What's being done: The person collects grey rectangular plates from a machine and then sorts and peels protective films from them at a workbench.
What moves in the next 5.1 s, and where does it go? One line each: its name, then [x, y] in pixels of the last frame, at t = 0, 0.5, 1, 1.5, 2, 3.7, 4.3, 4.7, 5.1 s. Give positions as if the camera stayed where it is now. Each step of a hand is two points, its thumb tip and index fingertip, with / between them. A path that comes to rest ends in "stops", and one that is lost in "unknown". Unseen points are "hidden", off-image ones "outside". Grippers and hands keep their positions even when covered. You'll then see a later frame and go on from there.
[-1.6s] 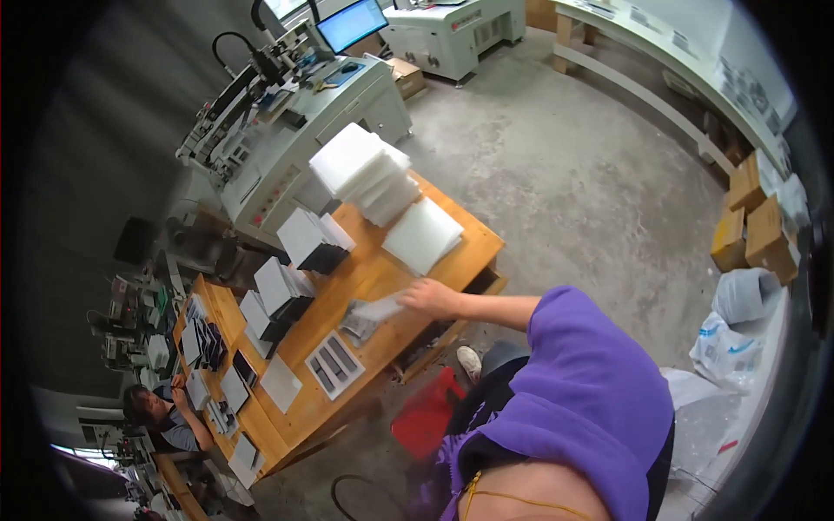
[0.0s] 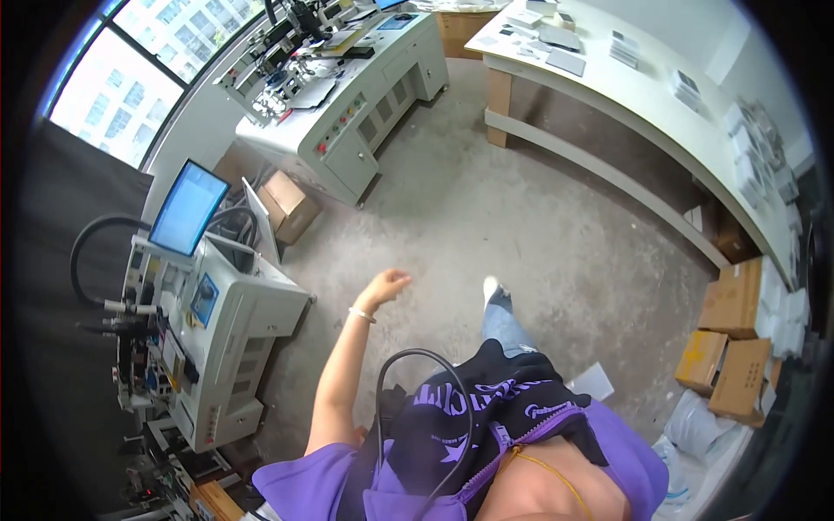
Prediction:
translucent corrugated plastic sheet: [590, 383] [478, 97] [408, 16] [399, 11] [397, 10] [398, 8] [394, 8] [370, 16] [367, 18]
stack of grey plates: hidden hidden [366, 8] [366, 8] [366, 8] [366, 12] [374, 4] outside outside
left hand: [413, 279]/[410, 277] [359, 200]/[359, 201] [364, 40]/[367, 42] [383, 5]/[384, 9] [376, 13]/[376, 19] [371, 11]/[372, 13] [380, 4]/[380, 6] outside/[391, 0] outside/[396, 4]
right hand: [581, 394]/[575, 396] [492, 110]/[498, 116] [419, 21]/[420, 22] [408, 13]/[409, 15] [405, 12]/[405, 14] [406, 11]/[406, 13] [396, 12]/[395, 13] [379, 17]/[379, 19] [377, 17]/[379, 21]

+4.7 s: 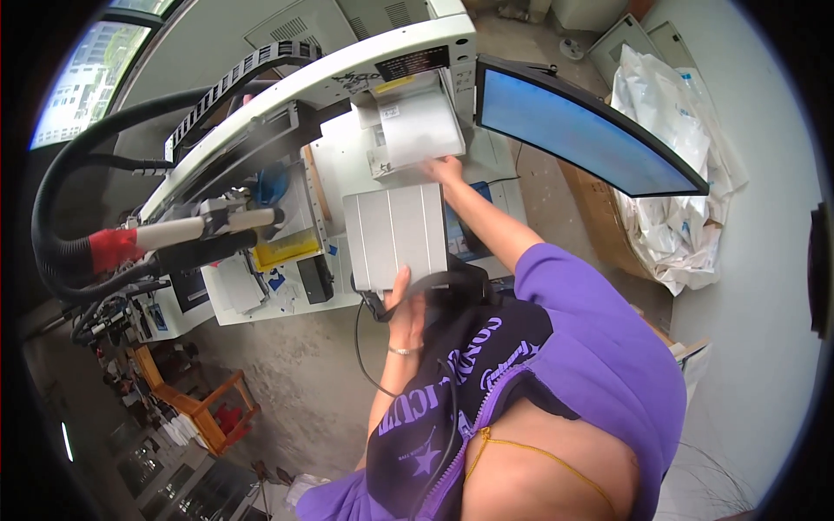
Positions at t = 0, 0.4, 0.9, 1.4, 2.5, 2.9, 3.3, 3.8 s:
translucent corrugated plastic sheet: [420, 126] [416, 118] [419, 109] [419, 109] [419, 109] [419, 109] hidden hidden
stack of grey plates: [396, 236] [391, 275] [415, 284] [455, 258] [264, 380] [231, 442] [235, 485] [246, 501]
left hand: [404, 269]/[403, 264] [400, 310]/[395, 294] [418, 330]/[401, 299] [437, 301]/[427, 271] [279, 398]/[271, 384] [247, 451]/[245, 445] [247, 492]/[246, 487] [253, 503]/[256, 501]
right hand: [426, 157]/[429, 155] [431, 142]/[430, 150] [403, 209]/[406, 209] [391, 341]/[393, 318] outside outside outside [185, 502]/[188, 503]

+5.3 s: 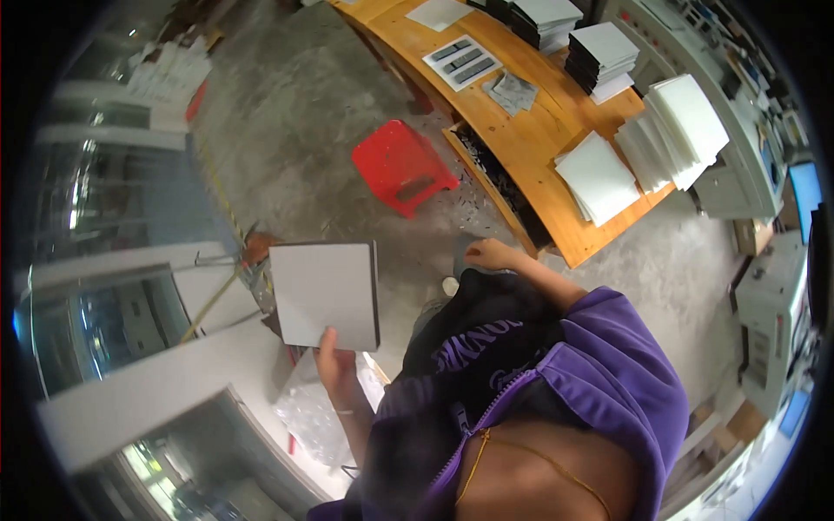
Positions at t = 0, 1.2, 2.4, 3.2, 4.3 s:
stack of grey plates: [325, 294] [367, 19] [402, 19] [391, 13] [392, 12]
left hand: [333, 332]/[327, 314] [346, 25]/[352, 21] [387, 24]/[395, 16] outside/[387, 1] [367, 0]/outside
right hand: [470, 265]/[470, 260] [403, 143]/[411, 147] [403, 27]/[422, 21] [408, 11]/[417, 11] [411, 10]/[412, 10]

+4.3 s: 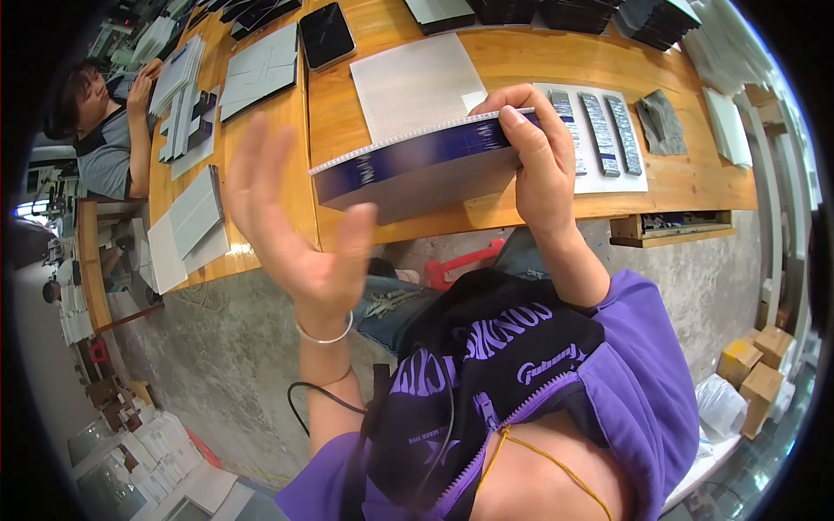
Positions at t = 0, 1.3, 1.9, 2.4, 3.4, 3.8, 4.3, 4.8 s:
stack of grey plates: [417, 169] [475, 161] [480, 167] [476, 179] [453, 138] [432, 139] [439, 151] [437, 157]
translucent corrugated plastic sheet: [412, 133] [423, 111] [697, 109] [684, 126] [685, 135] stops
left hand: [352, 219]/[276, 130] [441, 180]/[430, 140] [447, 175]/[442, 97] [451, 194]/[436, 145] [418, 169]/[395, 112] [402, 173]/[362, 144] [325, 132]/[349, 91] [341, 131]/[368, 105]
right hand: [507, 113]/[484, 110] [548, 86]/[519, 85] [759, 104]/[753, 93] [716, 91]/[719, 88] [510, 160]/[520, 99] [498, 147]/[500, 91] [513, 101]/[485, 86] [516, 92]/[481, 106]

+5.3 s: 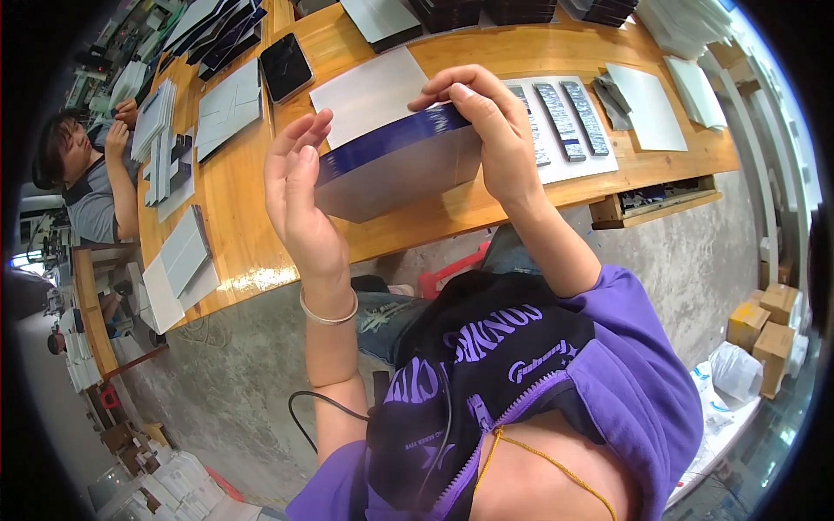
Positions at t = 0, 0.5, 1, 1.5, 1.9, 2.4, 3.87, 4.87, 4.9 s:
stack of grey plates: [395, 164] [394, 173] [386, 175] [394, 167] [395, 170] [398, 177] [398, 158] [424, 243] [424, 242]
left hand: [297, 150]/[311, 119] [296, 174]/[336, 164] [252, 245]/[288, 145] [358, 208]/[327, 154] [364, 195]/[335, 180] [374, 201]/[345, 185] [396, 209]/[377, 188] [418, 281]/[406, 260] [414, 280]/[404, 260]
right hand: [469, 83]/[436, 96] [468, 99]/[448, 127] [470, 96]/[448, 127] [428, 178]/[451, 124] [425, 180]/[450, 139] [427, 190]/[450, 150] [456, 193]/[459, 158] [478, 268]/[470, 254] [476, 268]/[469, 254]

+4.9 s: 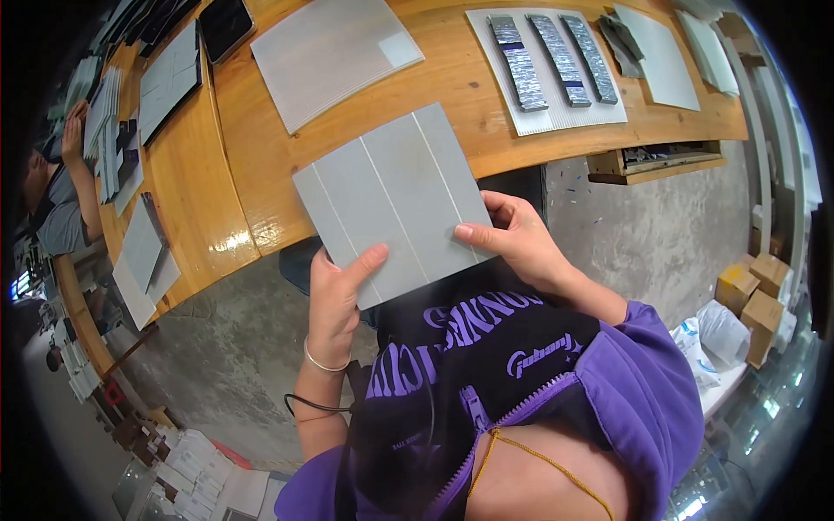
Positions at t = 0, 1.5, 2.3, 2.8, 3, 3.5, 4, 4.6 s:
stack of grey plates: [394, 204] [378, 170] [376, 172] [374, 168] stops
left hand: [385, 251]/[373, 225] [424, 221]/[424, 198] [431, 224]/[417, 199] [423, 223]/[424, 203] [422, 225]/[421, 205] [417, 222]/[431, 213] [424, 234]/[422, 215] [424, 235]/[419, 214]
right hand: [458, 235]/[449, 214] [452, 222]/[443, 225] [445, 216]/[448, 234] [442, 212]/[445, 235] [444, 211]/[447, 235] [445, 208]/[444, 232] stops

